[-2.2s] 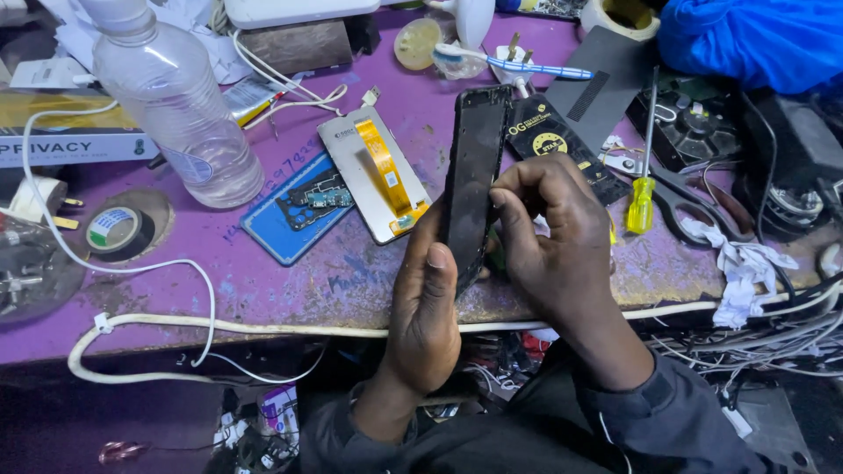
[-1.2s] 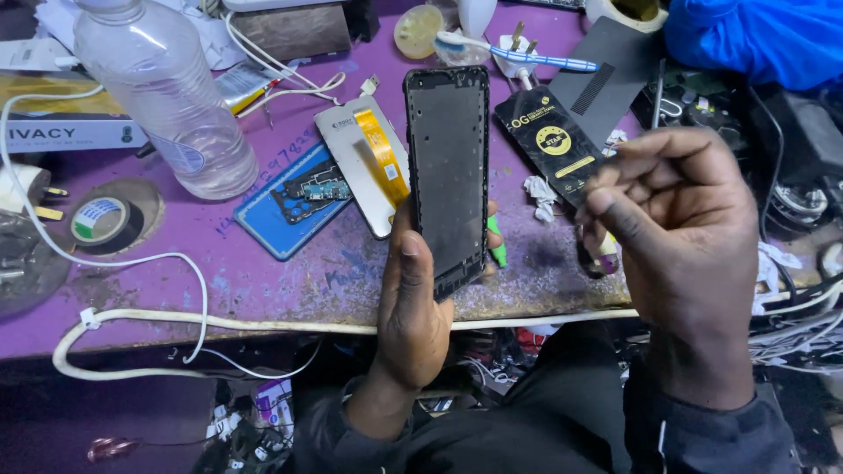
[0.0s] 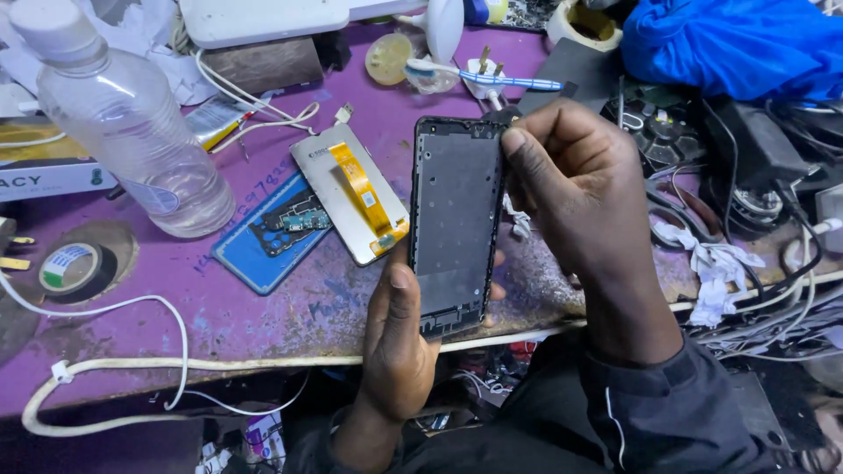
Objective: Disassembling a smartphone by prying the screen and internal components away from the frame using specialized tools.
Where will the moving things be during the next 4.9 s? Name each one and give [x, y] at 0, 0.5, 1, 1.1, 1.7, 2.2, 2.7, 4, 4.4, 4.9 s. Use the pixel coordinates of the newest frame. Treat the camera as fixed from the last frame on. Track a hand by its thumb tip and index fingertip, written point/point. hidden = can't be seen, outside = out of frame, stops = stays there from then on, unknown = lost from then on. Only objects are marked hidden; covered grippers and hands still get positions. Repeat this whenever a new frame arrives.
black phone frame: [456, 224] [460, 223] [462, 223] [462, 224] [487, 222] [488, 221] [397, 214] [492, 227] [460, 228] [466, 227]
left hand: [400, 269]/[462, 230] [402, 266]/[460, 225] [402, 268]/[462, 229] [407, 267]/[466, 231] [440, 280]/[478, 231] [440, 278]/[476, 230] [358, 280]/[444, 225] [427, 299]/[476, 240] [393, 307]/[456, 242] [403, 311]/[453, 232]
right hand: [505, 134]/[511, 155] [523, 145]/[514, 151] [522, 143]/[519, 153] [516, 139]/[535, 171] [546, 146]/[560, 175] [555, 164]/[559, 184] [604, 134]/[637, 128] [560, 168]/[512, 168] [487, 231]/[461, 185] [501, 204]/[498, 209]

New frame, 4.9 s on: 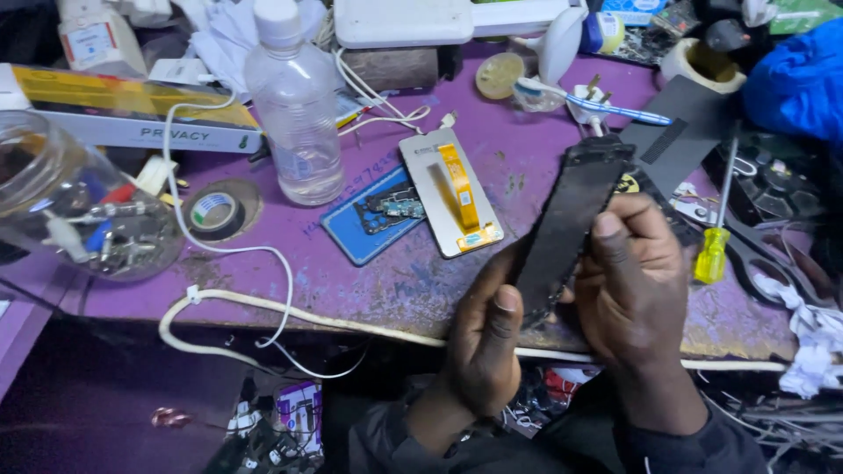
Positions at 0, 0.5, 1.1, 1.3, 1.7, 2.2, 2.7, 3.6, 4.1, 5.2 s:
black phone frame: [569, 233] [554, 234] [534, 231] [529, 230] [547, 228] [544, 225] [544, 224] [527, 223] [526, 221] [567, 219]
left hand: [509, 293]/[554, 237] [512, 290]/[542, 230] [480, 273]/[521, 228] [473, 267]/[512, 224] [507, 275]/[544, 233] [498, 270]/[542, 234] [496, 272]/[529, 223] [479, 272]/[516, 229] [485, 276]/[513, 219] [533, 289]/[552, 230]
right hand: [605, 218]/[597, 224] [598, 222]/[574, 205] [572, 256]/[559, 202] [564, 267]/[557, 199] [588, 212]/[566, 208] [569, 253]/[563, 191] [570, 249]/[567, 188] [556, 264]/[557, 192] [562, 238]/[552, 190] [569, 238]/[573, 248]

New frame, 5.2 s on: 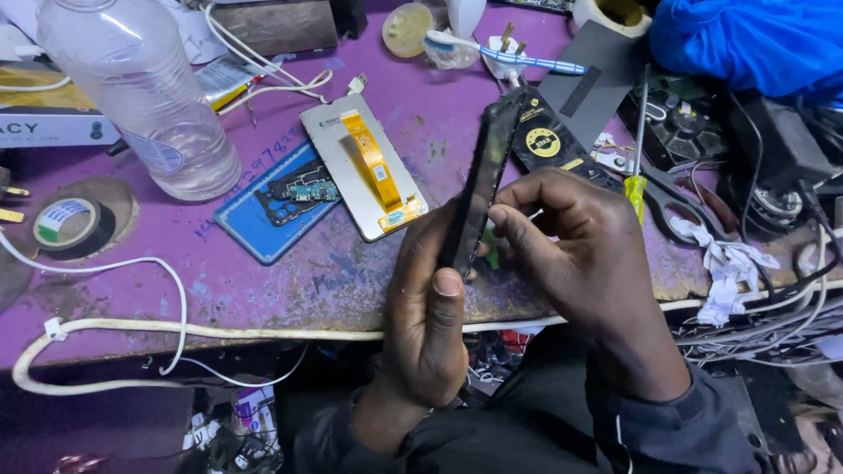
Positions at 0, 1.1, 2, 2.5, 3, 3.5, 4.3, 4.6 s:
black phone frame: [485, 188] [467, 184] [444, 184] [455, 181] [462, 186] [452, 186] [447, 183] [444, 179]
left hand: [449, 276]/[469, 203] [424, 259]/[449, 193] [389, 239]/[428, 182] [405, 243]/[459, 199] [410, 248]/[448, 189] [398, 241]/[440, 191] [382, 231]/[427, 184] [403, 248]/[437, 184]
right hand: [491, 208]/[496, 218] [560, 191]/[552, 223] [488, 216]/[488, 200] [493, 204]/[492, 203] [498, 200]/[501, 197] [493, 217]/[495, 201] [491, 227]/[510, 174] [474, 244]/[484, 165]

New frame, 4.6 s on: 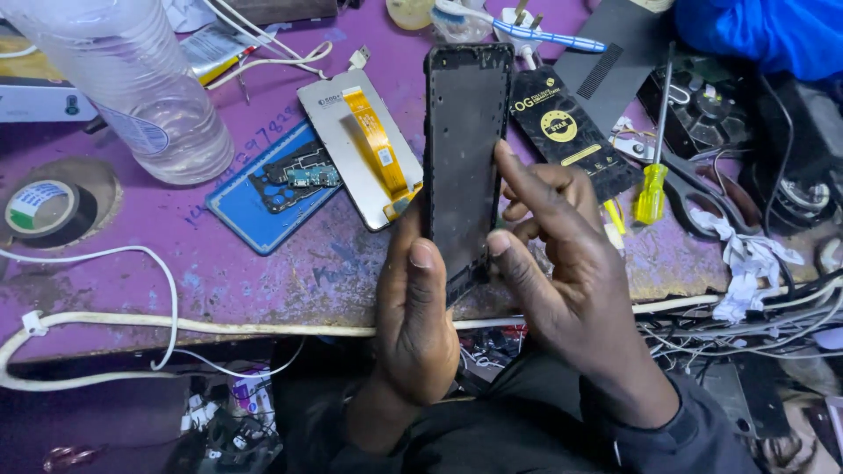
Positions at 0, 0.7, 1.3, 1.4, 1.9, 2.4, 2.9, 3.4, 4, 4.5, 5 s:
black phone frame: [464, 169] [458, 165] [277, 135] [282, 142] [483, 216] [500, 221] [511, 223] [510, 225] [529, 169] stops
phone display panel with orange flex cable: [361, 149] [361, 149] [361, 149] [361, 149] [361, 149] [370, 153] [395, 138] [381, 110] [491, 114] [540, 152] [560, 141]
left hand: [420, 247]/[453, 173] [409, 250]/[437, 179] [225, 246]/[316, 150] [244, 230]/[295, 147] [484, 245]/[475, 208] [381, 220]/[339, 177] [401, 209]/[348, 146] [343, 161]/[329, 117] [436, 228]/[416, 159] [472, 282]/[504, 214] [480, 289]/[521, 270]
right hand: [494, 241]/[506, 152] [490, 278]/[486, 194] [647, 209]/[642, 192] [658, 211]/[651, 192] [519, 267]/[509, 185] [533, 251]/[512, 232] [515, 268]/[497, 258] [512, 268]/[497, 258] [527, 275]/[513, 193] [513, 243]/[578, 94] [573, 180]/[669, 67]

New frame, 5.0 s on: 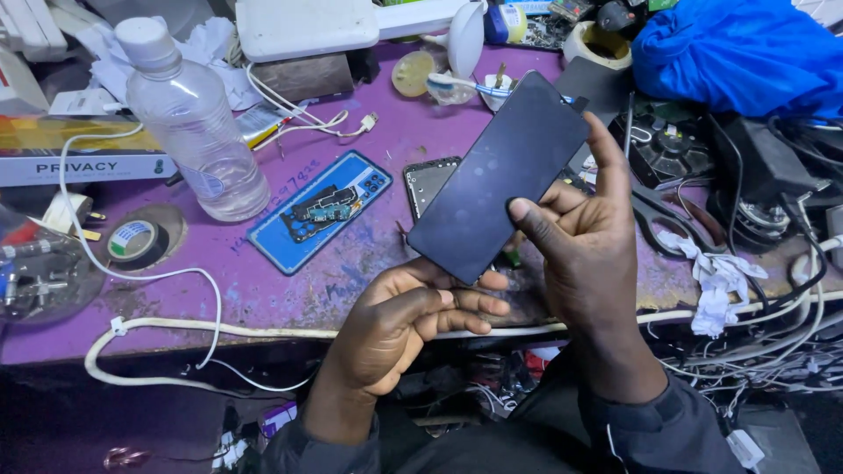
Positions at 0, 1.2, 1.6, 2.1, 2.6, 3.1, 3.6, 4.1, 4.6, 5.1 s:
phone display panel with orange flex cable: [499, 178] [495, 188] [492, 193] [504, 201] [512, 211] [513, 216] [515, 218] [389, 88] [447, 95] [455, 115]
left hand: [450, 295]/[487, 281] [458, 265]/[428, 214] [457, 268]/[434, 229] [460, 273]/[440, 236] [464, 278]/[448, 239] [464, 279]/[446, 242] [464, 278]/[448, 241] [322, 176]/[292, 139] [380, 91]/[401, 72] [396, 116]/[413, 112]
right hand: [515, 206]/[589, 119] [545, 215]/[508, 204] [521, 235]/[511, 218] [533, 229]/[525, 215] [542, 223]/[551, 225] [542, 230]/[555, 230] [544, 232]/[558, 235] [562, 289]/[545, 270] [574, 376]/[557, 365] [596, 375]/[583, 363]

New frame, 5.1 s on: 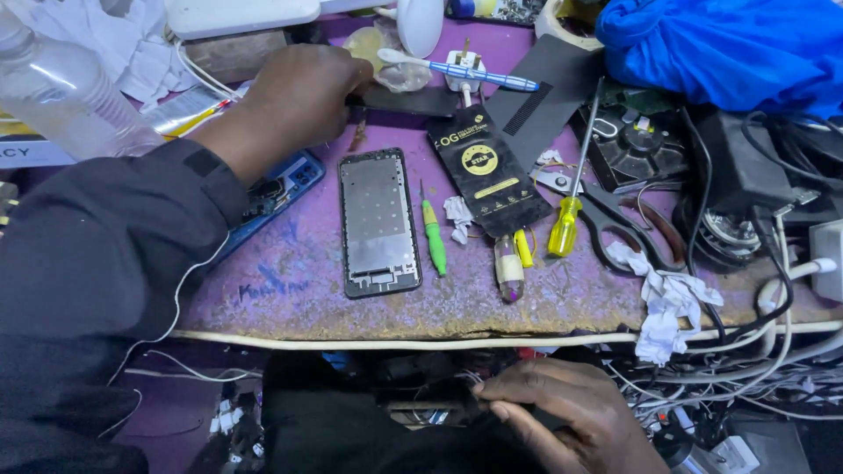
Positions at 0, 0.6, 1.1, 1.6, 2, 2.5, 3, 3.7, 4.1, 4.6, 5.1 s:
black phone frame: [379, 222] [379, 222] [389, 212] [381, 198] [271, 175] [280, 193] [280, 200] [275, 201] [280, 204] [272, 220] [273, 227]
blue and white toothbrush: [460, 71] [460, 71] [460, 71] [460, 71] [460, 71] [460, 71] [460, 71] [460, 71] [460, 71] [447, 57] [487, 132]
left hand: [335, 101]/[354, 96] [349, 179]/[310, 206] [413, 239]/[339, 167] [369, 202]/[352, 209] [261, 200]/[268, 185] [305, 242]/[278, 198] [281, 233]/[277, 194] [285, 240]/[273, 197] [296, 246]/[276, 199] [309, 252]/[287, 207] [310, 250]/[331, 224]
right hand: [494, 407]/[483, 392] [491, 406]/[475, 387] [399, 357]/[397, 301] [391, 354]/[389, 300] [390, 351]/[384, 293] [389, 350]/[382, 294] [381, 351]/[377, 294] [382, 365]/[369, 308] [450, 231]/[446, 195] [501, 74]/[470, 48] [510, 205]/[512, 134]

